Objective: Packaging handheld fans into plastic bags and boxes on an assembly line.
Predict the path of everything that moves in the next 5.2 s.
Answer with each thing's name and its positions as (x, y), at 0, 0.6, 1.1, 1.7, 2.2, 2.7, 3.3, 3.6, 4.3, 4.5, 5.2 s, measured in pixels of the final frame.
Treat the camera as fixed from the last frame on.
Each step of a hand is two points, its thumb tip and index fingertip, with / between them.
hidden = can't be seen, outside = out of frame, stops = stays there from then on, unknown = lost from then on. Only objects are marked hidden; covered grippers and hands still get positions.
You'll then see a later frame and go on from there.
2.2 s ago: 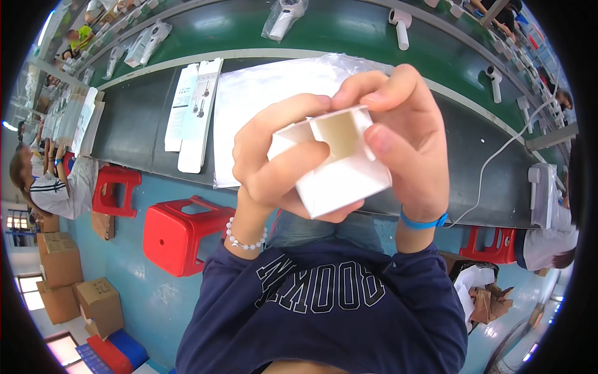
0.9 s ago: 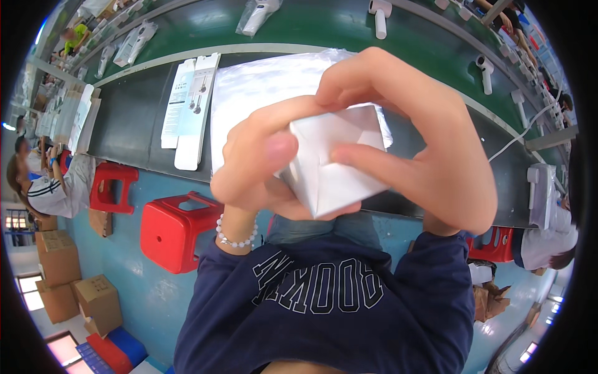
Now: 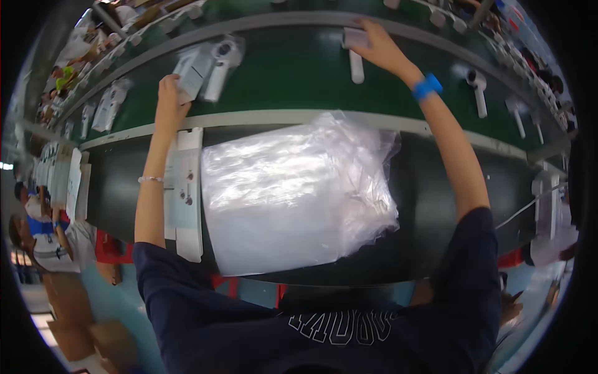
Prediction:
white and pale blue carton: (192, 73) (231, 102) stops
white handheld fan: (355, 50) hidden hidden (450, 160) (442, 149) (443, 150) (457, 250) (446, 236) (440, 241) (427, 237) (428, 227)
clear plastic bag: hidden hidden hidden hidden hidden (369, 192) (374, 199) (381, 199) (410, 212) (419, 211) (423, 202)
left hand: (187, 99)/(180, 71) (331, 290)/(344, 283) (378, 261)/(395, 234) (363, 236)/(363, 231) (364, 228)/(365, 225) (377, 229)/(381, 231) (383, 242)/(392, 226) (387, 235)/(393, 219) (413, 262)/(433, 232) (415, 276)/(439, 243) (412, 245)/(411, 240)
right hand: (356, 43)/(360, 20) (329, 31)/(337, 12) (391, 73)/(418, 44) (453, 161)/(463, 144) (448, 150)/(452, 137) (452, 152)/(450, 136) (473, 271)/(482, 212) (454, 254)/(470, 210) (442, 258)/(459, 220) (422, 268)/(445, 241) (410, 258)/(441, 237)

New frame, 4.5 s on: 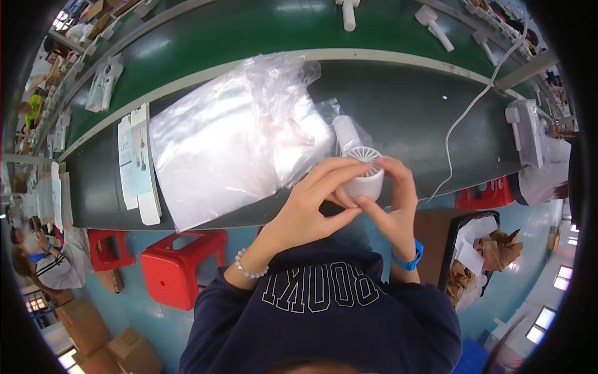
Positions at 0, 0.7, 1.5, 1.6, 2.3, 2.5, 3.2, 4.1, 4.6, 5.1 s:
white handheld fan: (357, 161) (356, 149) (373, 73) (337, 8) (219, 20) stops
white handheld fan: (349, 9) (349, 9) (349, 9) (349, 9) (328, 9) (318, 13) (283, 10) (378, 179) (367, 174) (342, 167)
clear plastic bag: (344, 136) (343, 124) (362, 70) (324, 16) (214, 27) stops
clear plastic bag: hidden hidden hidden hidden hidden hidden (273, 144) (292, 138) (308, 150) (313, 152)
left hand: (351, 207)/(362, 159) (335, 169)/(331, 164) (341, 184)/(345, 171) (323, 190)/(323, 172) (312, 188)/(307, 175) (309, 187)/(305, 175) (281, 175)/(282, 174) (302, 176)/(298, 153) (338, 194)/(343, 162) (335, 210)/(335, 166)
right hand: (360, 197)/(379, 160) (345, 188)/(373, 156) (370, 88)/(413, 48) (364, 21)/outside outside (295, 1)/outside (272, 19)/outside (402, 223)/(403, 140) (374, 187)/(383, 138) (349, 197)/(357, 148)

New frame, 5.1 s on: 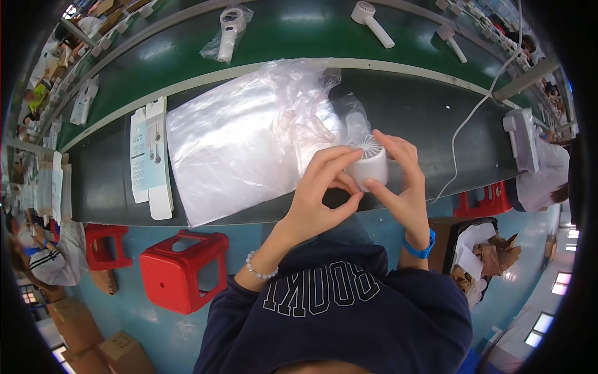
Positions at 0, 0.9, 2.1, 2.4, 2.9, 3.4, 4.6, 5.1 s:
white handheld fan: (364, 152) (365, 77) (277, 32) stops
white handheld fan: (370, 21) (370, 21) (340, 19) (340, 26) (368, 44) (374, 69) (382, 146) (399, 147)
clear plastic bag: (351, 131) (358, 81) (270, 38) stops
clear plastic bag: hidden hidden hidden (299, 138) (299, 133) (301, 132) (318, 120) (337, 131)
left hand: (356, 195)/(359, 152) (337, 190)/(344, 166) (316, 180)/(313, 171) (305, 171)/(304, 165) (302, 174)/(311, 167) (301, 174)/(309, 170) (350, 168)/(361, 134) (342, 170)/(347, 125)
right hand: (368, 182)/(376, 137) (363, 95)/(390, 61) (327, 6)/outside (344, 8)/(348, 4) (390, 36)/(375, 39) (403, 65)/(383, 62) (417, 140)/(390, 128) (441, 147)/(410, 127)

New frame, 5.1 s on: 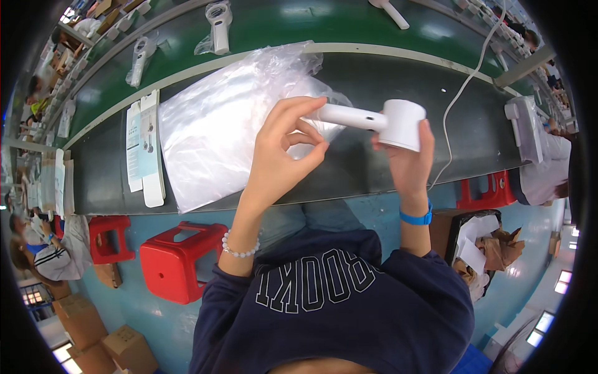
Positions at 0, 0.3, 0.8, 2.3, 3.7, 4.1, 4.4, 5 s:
white handheld fan: (383, 122) (355, 127) (357, 129) (376, 138) (362, 123) outside (237, 10) (237, 10)
white handheld fan: (388, 9) (388, 9) (388, 9) (388, 9) (388, 9) (388, 9) outside outside
clear plastic bag: (316, 108) (306, 110) (332, 128) (304, 118) (367, 121) outside (203, 55) (203, 55)
left hand: (323, 146)/(325, 101) (334, 156)/(337, 107) (343, 169)/(345, 112) (324, 159)/(345, 132) (355, 156)/(349, 86) (322, 179)/(322, 155) (315, 175)/(312, 164) (300, 167)/(302, 162)
right hand: (428, 120)/(394, 102) (391, 121)/(368, 98) (372, 131)/(366, 96) (437, 137)/(392, 98) (346, 146)/(356, 103) outside outside outside

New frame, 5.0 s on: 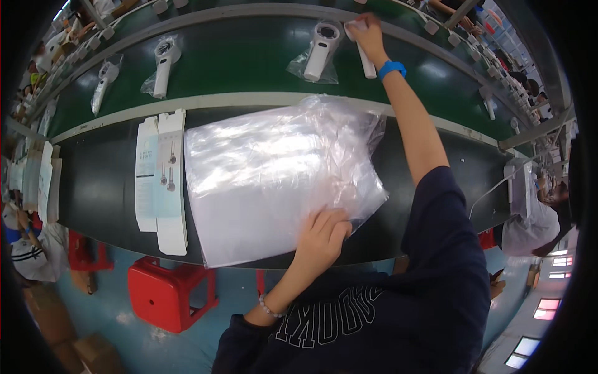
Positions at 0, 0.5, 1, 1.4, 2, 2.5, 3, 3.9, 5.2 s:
white handheld fan: (362, 44) (380, 71) (422, 123) (442, 237) (439, 238) (430, 244) (424, 273) (418, 277) (396, 65)
clear plastic bag: hidden (344, 191) (342, 189) (359, 197) (366, 198) (379, 208) (407, 260) (411, 250) (395, 69)
left hand: (341, 228)/(346, 225) (346, 222)/(351, 216) (336, 217)/(344, 215) (351, 219)/(361, 199) (347, 211)/(363, 190) (364, 228)/(387, 203) (403, 279)/(433, 255) (393, 270)/(429, 261) (174, 184)/(141, 165)
right hand: (347, 23)/(354, 19) (386, 42)/(381, 32) (441, 111)/(415, 98) (483, 215)/(444, 178) (469, 224)/(443, 191) (461, 226)/(441, 199) (442, 263)/(445, 220) (411, 262)/(434, 225) (408, 51)/(394, 51)

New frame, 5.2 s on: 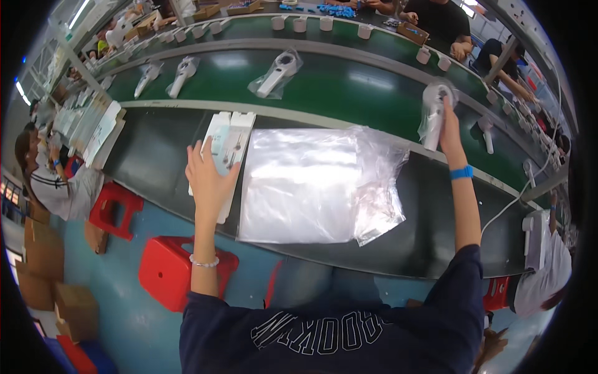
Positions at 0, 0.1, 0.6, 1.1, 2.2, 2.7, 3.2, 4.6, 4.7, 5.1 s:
white handheld fan: (435, 112) (430, 113) (421, 112) (415, 93) stops
clear plastic bag: (434, 116) (429, 116) (417, 116) (413, 94) stops
printed white and pale blue carton: (230, 159) (230, 159) (223, 158) (352, 149) (369, 183) (365, 183) (345, 139) (434, 165) (432, 162) (433, 159)
left hand: (236, 166)/(214, 141) (239, 162)/(209, 134) (238, 162)/(200, 136) (344, 201)/(299, 129) (352, 240)/(324, 154) (350, 241)/(321, 153) (354, 183)/(344, 159) (413, 181)/(392, 129) (416, 184)/(392, 130) (429, 195)/(419, 138)
right hand: (445, 101)/(435, 100) (436, 98)/(427, 102) (426, 100)/(441, 100) (419, 129)/(399, 109) (395, 156)/(397, 145) (410, 158)/(393, 160) (440, 139)/(428, 84) (468, 167)/(440, 108) (465, 176)/(441, 111) (442, 159)/(436, 107)

